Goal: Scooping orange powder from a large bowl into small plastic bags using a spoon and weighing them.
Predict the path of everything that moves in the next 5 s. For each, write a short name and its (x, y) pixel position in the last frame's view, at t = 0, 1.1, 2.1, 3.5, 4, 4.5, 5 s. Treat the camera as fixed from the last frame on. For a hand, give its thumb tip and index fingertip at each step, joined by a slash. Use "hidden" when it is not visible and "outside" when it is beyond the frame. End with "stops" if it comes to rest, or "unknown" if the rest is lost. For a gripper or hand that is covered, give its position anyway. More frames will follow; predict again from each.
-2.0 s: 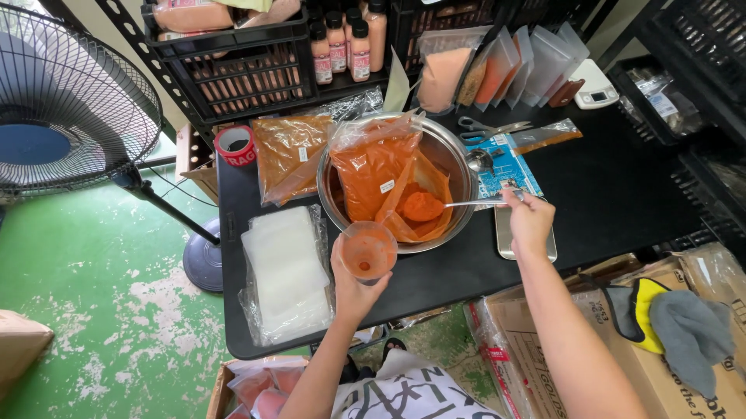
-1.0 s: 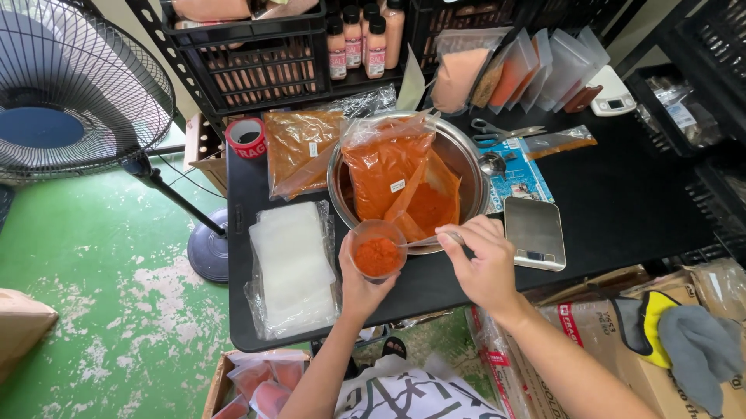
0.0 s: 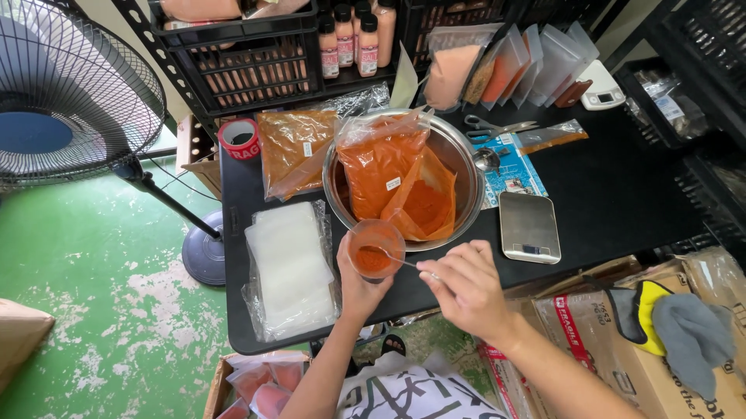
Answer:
metal spoon: (404, 263) (681, 199) (711, 170) (698, 181) (666, 193) (680, 186) (675, 187)
clear plastic funnel: (375, 248) (574, 183) (622, 161) stops
frosted zip pouch with orange powder: hidden (533, 217) (559, 214) stops
left hand: (394, 270)/(346, 231) (573, 213)/(555, 165) (617, 192)/(595, 116) (617, 198)/(596, 121) (616, 200)/(602, 125) (616, 196)/(597, 119) (618, 196)/(603, 118)
right hand: (422, 270)/(417, 269) (705, 211)/(693, 208) (735, 180)/(719, 178) (726, 193)/(711, 187) (735, 207)/(730, 199) outside outside/(742, 193)

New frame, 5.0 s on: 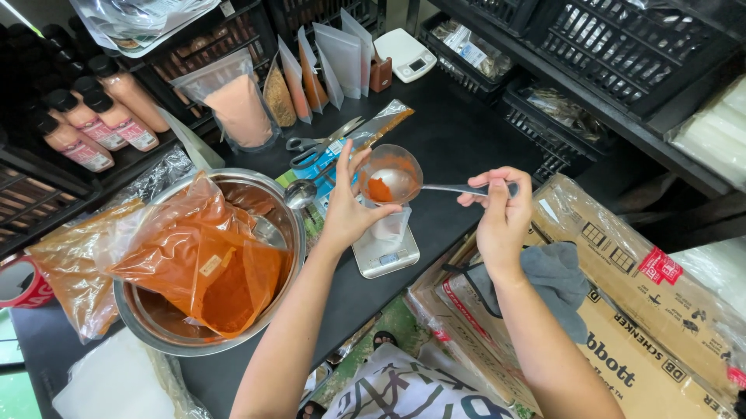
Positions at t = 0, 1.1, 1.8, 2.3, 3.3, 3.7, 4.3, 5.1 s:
metal spoon: (438, 187) (450, 182) (456, 176) (451, 163) (233, 315) (380, 257) (480, 239) (436, 213)
clear plastic funnel: (388, 177) (389, 176) (386, 175) (348, 173) (174, 311) stops
frosted zip pouch with orange powder: (390, 225) (389, 223) (389, 223) (386, 212) (386, 212) (386, 212) (398, 213) (409, 225)
left hand: (401, 211)/(345, 138) (403, 210)/(349, 139) (401, 210)/(344, 141) (371, 195)/(298, 154) (173, 327)/(92, 334) (298, 216)/(303, 221) (392, 200)/(390, 200) (404, 213)/(402, 217)
right hand: (501, 180)/(494, 174) (522, 176)/(515, 170) (531, 172)/(526, 164) (539, 156)/(537, 147) (259, 324)/(247, 327) (442, 280)/(433, 272) (540, 238)/(538, 242) (439, 200)/(442, 206)

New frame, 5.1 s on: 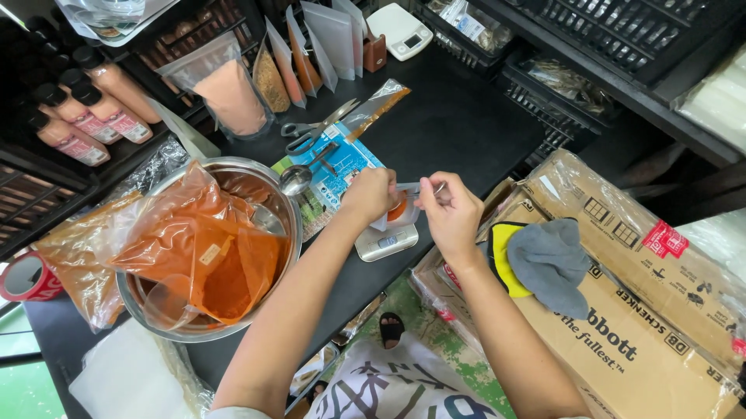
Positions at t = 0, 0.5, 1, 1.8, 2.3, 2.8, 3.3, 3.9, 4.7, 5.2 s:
metal spoon: (422, 192) (446, 201) (388, 206) (201, 301) hidden hidden hidden hidden hidden hidden
frosted zip pouch with orange powder: (399, 206) (397, 195) (379, 183) (373, 200) (368, 207) (374, 198) (350, 274) (296, 289) (383, 221) (458, 168)
left hand: (393, 194)/(391, 198) (386, 181)/(385, 185) (369, 171)/(363, 177) (334, 256)/(331, 260) (349, 251)/(345, 245) (353, 235)/(348, 227) (343, 248)/(352, 257) (255, 258)/(278, 263) (332, 199)/(341, 191) (376, 200)/(385, 192)
right hand: (425, 179)/(428, 185) (490, 189)/(484, 188) (473, 189)/(464, 186) (218, 316)/(206, 310) (384, 217)/(355, 200) (375, 208)/(357, 189) (328, 251)/(324, 241) (272, 262)/(284, 268) (411, 192)/(417, 196) (450, 166)/(471, 140)

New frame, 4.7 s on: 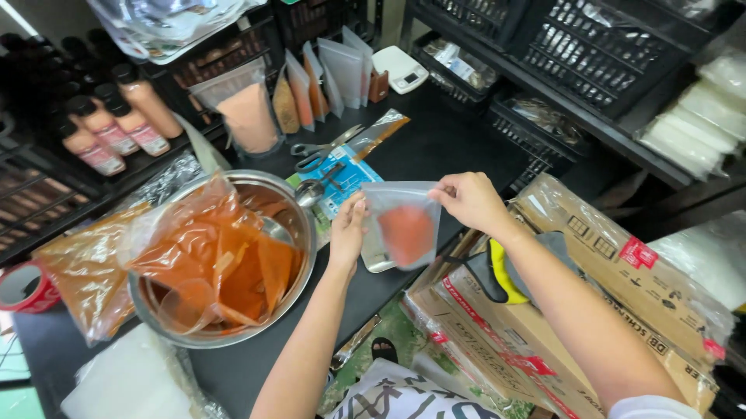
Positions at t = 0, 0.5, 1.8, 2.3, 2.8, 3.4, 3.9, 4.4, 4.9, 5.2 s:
frosted zip pouch with orange powder: (403, 225) (468, 179) hidden hidden hidden hidden hidden hidden hidden hidden
left hand: (360, 202)/(366, 196) (399, 204)/(405, 199) outside outside outside (152, 417)/(153, 416) outside outside outside outside
right hand: (433, 196)/(437, 199) (464, 176)/(481, 153) (173, 404)/(159, 381) (167, 412)/(153, 391) outside/(150, 401) outside/(157, 411) outside outside outside outside/(124, 403)

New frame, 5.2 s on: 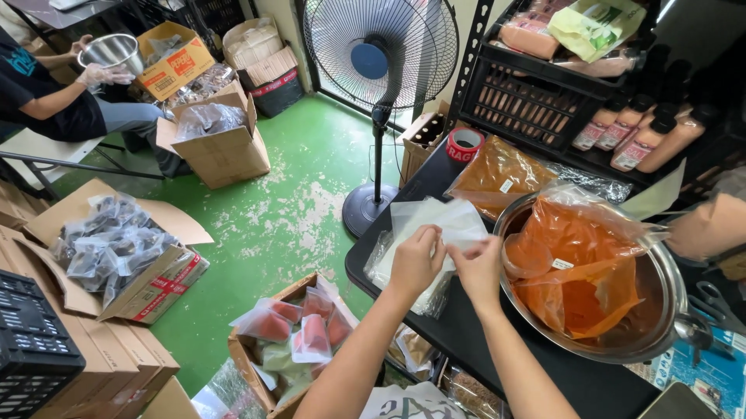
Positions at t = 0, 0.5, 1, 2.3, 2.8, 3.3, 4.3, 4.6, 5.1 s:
clear plastic funnel: (526, 255) (526, 255) (526, 255) (526, 255) (526, 255) (526, 255) (526, 255) (530, 257) (549, 245)
empty frosted zip pouch: (449, 229) (463, 226) (530, 230) outside (739, 363) (635, 301) (505, 295) (477, 270) (479, 245)
left hand: (440, 240)/(439, 242) (458, 236)/(456, 233) (478, 209)/(472, 184) (722, 349)/(734, 352) (634, 281)/(644, 293) (552, 251)/(556, 245) (475, 336)/(491, 260) (461, 293)/(478, 249) (482, 279)/(464, 217)
right hand: (449, 247)/(463, 247) (456, 249)/(454, 244) (538, 266)/(547, 234) outside (728, 416)/outside (622, 331)/(645, 298) (482, 299)/(489, 298) (504, 275)/(504, 266) (548, 264)/(540, 259)

